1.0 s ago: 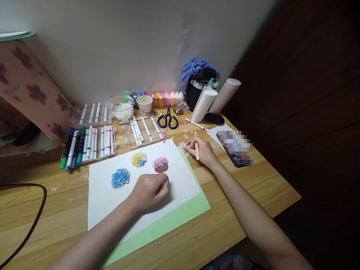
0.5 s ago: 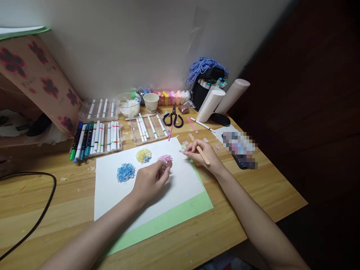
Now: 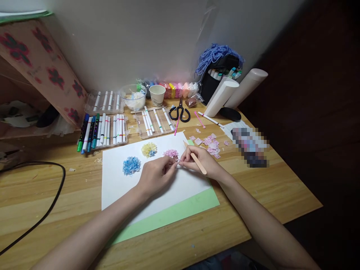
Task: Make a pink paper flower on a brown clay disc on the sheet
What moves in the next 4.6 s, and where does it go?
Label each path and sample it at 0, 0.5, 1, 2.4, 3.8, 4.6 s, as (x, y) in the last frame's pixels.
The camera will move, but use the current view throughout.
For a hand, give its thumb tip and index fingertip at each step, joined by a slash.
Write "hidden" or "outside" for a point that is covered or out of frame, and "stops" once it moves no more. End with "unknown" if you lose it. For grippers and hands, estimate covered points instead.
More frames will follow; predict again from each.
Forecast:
wooden sculpting tool: (196, 159) (193, 157) (199, 156) (196, 138) (224, 136) (232, 138)
small pink paper square: (179, 163) (175, 160) (175, 159) (173, 156) stops
left hand: (175, 165)/(175, 165) (171, 161)/(170, 164) (171, 157)/(169, 162) (165, 154)/(166, 163) (168, 155)/(168, 164) (172, 161)/(170, 168)
right hand: (179, 165)/(188, 161) (178, 160)/(185, 158) (192, 146)/(189, 159) (187, 128)/(187, 144) (214, 141)/(220, 138) (226, 142)/(226, 141)

